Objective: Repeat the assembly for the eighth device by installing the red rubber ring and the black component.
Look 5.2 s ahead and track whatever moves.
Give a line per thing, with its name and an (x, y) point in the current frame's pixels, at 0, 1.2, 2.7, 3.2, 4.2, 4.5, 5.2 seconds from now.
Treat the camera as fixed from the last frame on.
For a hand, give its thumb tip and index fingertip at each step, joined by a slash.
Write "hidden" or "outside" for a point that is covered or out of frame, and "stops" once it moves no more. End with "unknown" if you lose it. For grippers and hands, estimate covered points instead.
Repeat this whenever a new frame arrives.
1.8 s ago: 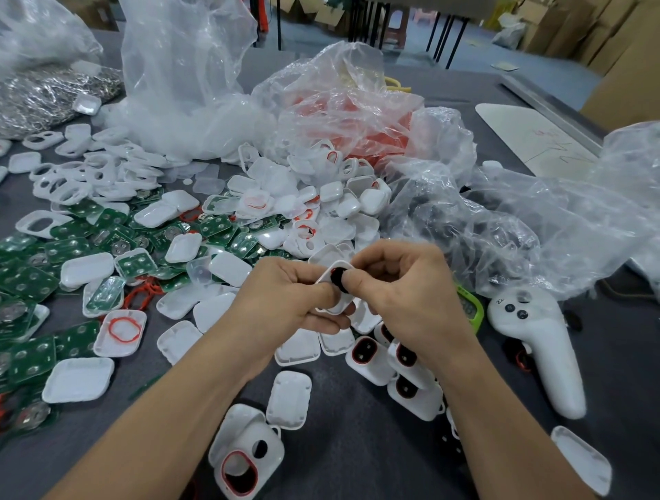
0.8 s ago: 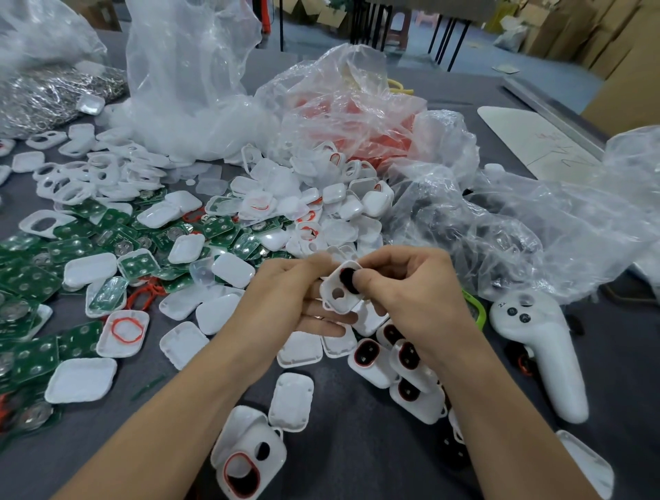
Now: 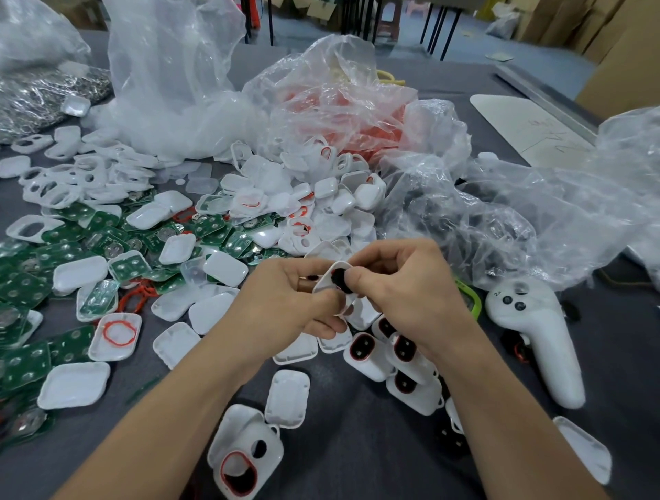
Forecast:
white front casing with loop: (334, 286) (334, 286) (344, 276) (329, 261) (331, 260) (333, 262) (273, 225)
black oval insert: (340, 278) (335, 274) (343, 264) (327, 251) (328, 250) (330, 252) (267, 217)
left hand: (337, 299)/(357, 277) (332, 289)/(344, 277) (330, 255)/(366, 262) (322, 248)/(355, 247) (326, 249)/(350, 244) (325, 250)/(353, 247) (258, 217)/(290, 210)
right hand: (338, 271)/(341, 273) (338, 263)/(339, 268) (357, 243)/(358, 241) (342, 267)/(336, 264) (344, 262)/(334, 256) (338, 257)/(355, 265) (341, 214)/(336, 210)

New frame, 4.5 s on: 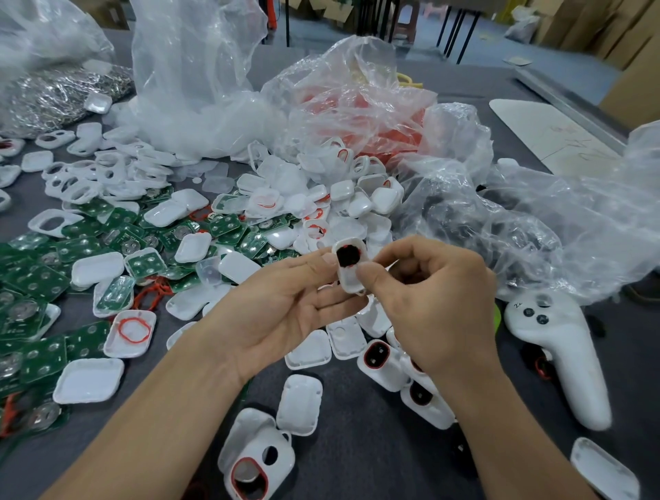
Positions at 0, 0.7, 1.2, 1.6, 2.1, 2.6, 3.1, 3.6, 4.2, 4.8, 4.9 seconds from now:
white front casing with loop: (351, 266) (291, 226) (208, 198) (212, 197) (311, 252) (333, 272) (328, 252) (327, 278) (330, 277) (323, 263) (325, 261)
black oval insert: (349, 256) (285, 218) (202, 192) (207, 191) (309, 242) (330, 259) (319, 245) (326, 264) (328, 263) (321, 250) (321, 249)
translucent plastic sheet: hidden hidden hidden hidden (343, 237) (341, 260) (339, 240) (333, 268) (331, 271) (323, 260) (324, 258)
left hand: (344, 253)/(371, 251) (275, 218)/(308, 212) (193, 191)/(220, 177) (199, 191)/(230, 181) (300, 232)/(334, 231) (323, 252)/(355, 252) (316, 253)/(336, 226) (319, 255)/(351, 262) (320, 253)/(352, 262) (313, 246)/(345, 238) (313, 245)/(345, 239)
right hand: (356, 261)/(374, 270) (359, 218)/(354, 213) (251, 209)/(244, 192) (313, 190)/(285, 182) (335, 224)/(337, 214) (345, 240)/(342, 229) (352, 233)/(355, 229) (336, 252)/(332, 250) (321, 252)/(324, 232) (328, 251)/(320, 241) (330, 250)/(325, 236)

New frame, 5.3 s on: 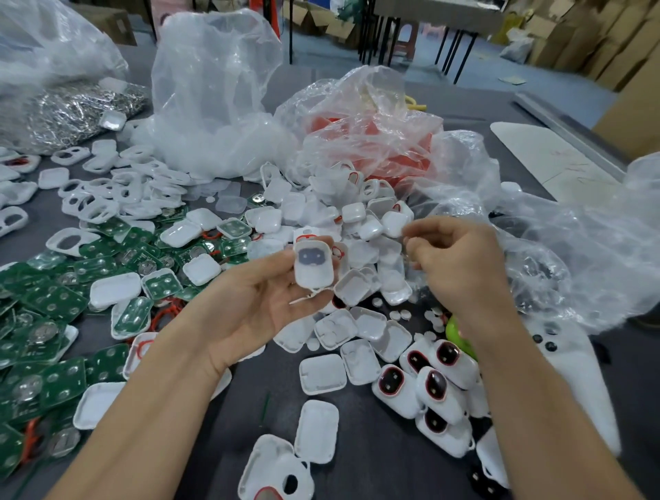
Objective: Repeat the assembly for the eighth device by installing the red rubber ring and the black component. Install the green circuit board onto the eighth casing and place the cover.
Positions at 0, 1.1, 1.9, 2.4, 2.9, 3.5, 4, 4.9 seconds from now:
white front casing with loop: (313, 265) (242, 227) (277, 245) (317, 268) (321, 289) (327, 294) (324, 292) (316, 282)
black oval insert: (311, 256) (238, 219) (274, 236) (316, 258) hidden hidden hidden hidden
translucent plastic sheet: (312, 262) (241, 225) (276, 242) (317, 265) hidden hidden hidden hidden
green circuit board: hidden hidden (329, 264) (352, 261) (326, 281) (327, 289) (326, 287) (328, 268)
left hand: (300, 254)/(334, 245) (228, 219)/(261, 208) (265, 234)/(295, 225) (309, 252)/(337, 245) (319, 265)/(349, 267) (322, 273)/(349, 278) (319, 268)/(349, 274) (311, 263)/(345, 264)
right hand: (409, 240)/(403, 230) (309, 278)/(306, 267) (346, 266)/(341, 259) (365, 263)/(358, 252) (338, 268)/(324, 251) (339, 273)/(319, 264) (331, 267)/(324, 251) (326, 286)/(330, 266)

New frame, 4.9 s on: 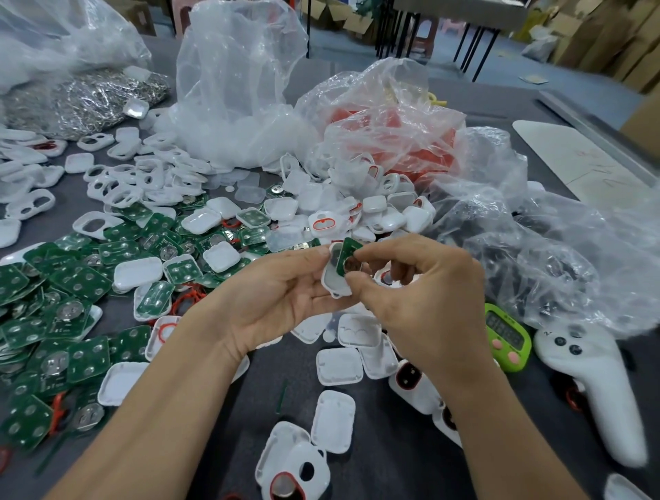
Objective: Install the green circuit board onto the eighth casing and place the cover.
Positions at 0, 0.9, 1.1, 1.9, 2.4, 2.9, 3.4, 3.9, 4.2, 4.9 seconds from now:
white front casing with loop: (336, 272) (341, 274) (341, 275) (344, 276) (348, 277) (350, 279) (348, 284) stops
green circuit board: (350, 258) (345, 268) (345, 269) (345, 272) (348, 274) (349, 274) (349, 279) (346, 278) (344, 283) (346, 277)
left hand: (332, 253)/(366, 255) (339, 255)/(369, 253) (337, 257)/(366, 252) (350, 287)/(370, 258) (353, 289)/(370, 263) (353, 286)/(372, 260) (355, 294)/(373, 266) (353, 294)/(374, 267) (343, 283)/(372, 269) (342, 282)/(369, 266)
right hand: (347, 276)/(352, 256) (346, 285)/(350, 268) (345, 283)/(347, 272) (361, 259)/(360, 251) (358, 267)/(355, 247) (358, 263)/(351, 247) (357, 263)/(353, 251) (350, 261)/(355, 256) (352, 262)/(347, 252) (348, 282)/(347, 252)

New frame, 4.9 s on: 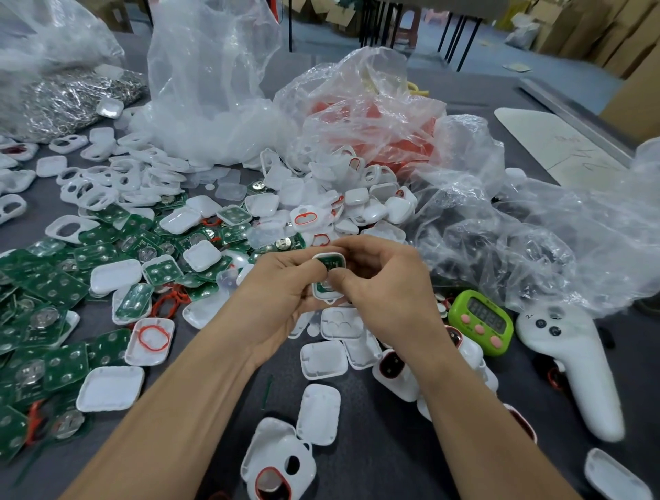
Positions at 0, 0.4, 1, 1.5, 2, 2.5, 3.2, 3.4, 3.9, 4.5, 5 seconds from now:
white front casing with loop: (328, 277) (325, 272) (308, 264) (312, 268) (319, 274) (320, 273) (315, 267) (314, 266) (327, 266) (322, 267) (333, 275)
green circuit board: (329, 271) (325, 269) (308, 263) (312, 267) (319, 272) (320, 271) (312, 263) (310, 263) hidden hidden hidden
white back cover: hidden hidden (403, 283) (395, 240) (362, 271) (352, 256) (336, 258) (333, 254) (330, 261) (324, 264) (333, 273)
left hand: (326, 276)/(351, 259) (324, 270)/(348, 253) (310, 263)/(326, 247) (313, 268)/(334, 252) (322, 271)/(341, 256) (324, 272)/(341, 254) (309, 289)/(335, 246) (301, 307)/(333, 245) (316, 309)/(343, 245) (318, 263)/(340, 242) (331, 263)/(355, 244)
right hand: (332, 276)/(330, 246) (331, 259)/(334, 232) (395, 290)/(384, 274) (407, 233)/(393, 233) (362, 269)/(363, 254) (365, 257)/(367, 247) (339, 277)/(337, 244) (328, 267)/(336, 247) (319, 269)/(333, 268) (309, 271)/(328, 276) (340, 248)/(328, 260)

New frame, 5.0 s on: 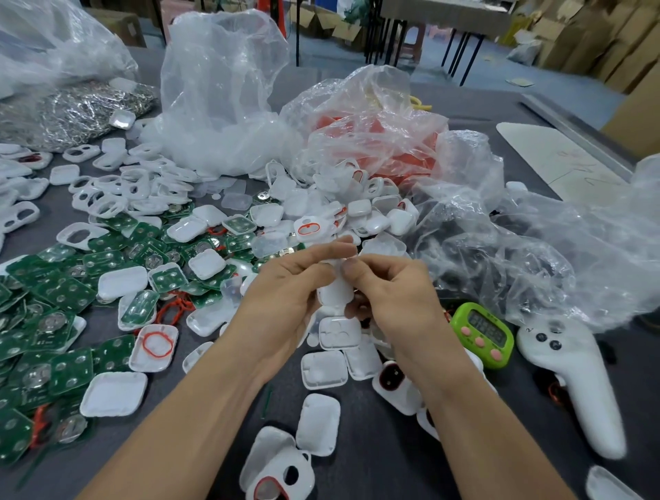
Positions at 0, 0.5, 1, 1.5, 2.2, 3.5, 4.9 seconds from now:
white front casing with loop: (334, 286) (341, 286) (337, 272) (332, 276) (338, 267) (348, 272) (340, 268)
white back cover: (334, 283) (341, 284) (337, 269) (332, 273) (338, 263) hidden hidden
left hand: (332, 273)/(357, 255) (335, 270)/(345, 253) (333, 275)/(338, 247) (325, 287)/(333, 251) (340, 266)/(338, 242) (339, 267)/(338, 238) (344, 272)/(344, 261)
right hand: (341, 258)/(330, 271) (345, 257)/(340, 261) (347, 276)/(335, 262) (339, 282)/(331, 272) (348, 263)/(339, 250) (348, 267)/(340, 250) (343, 278)/(338, 261)

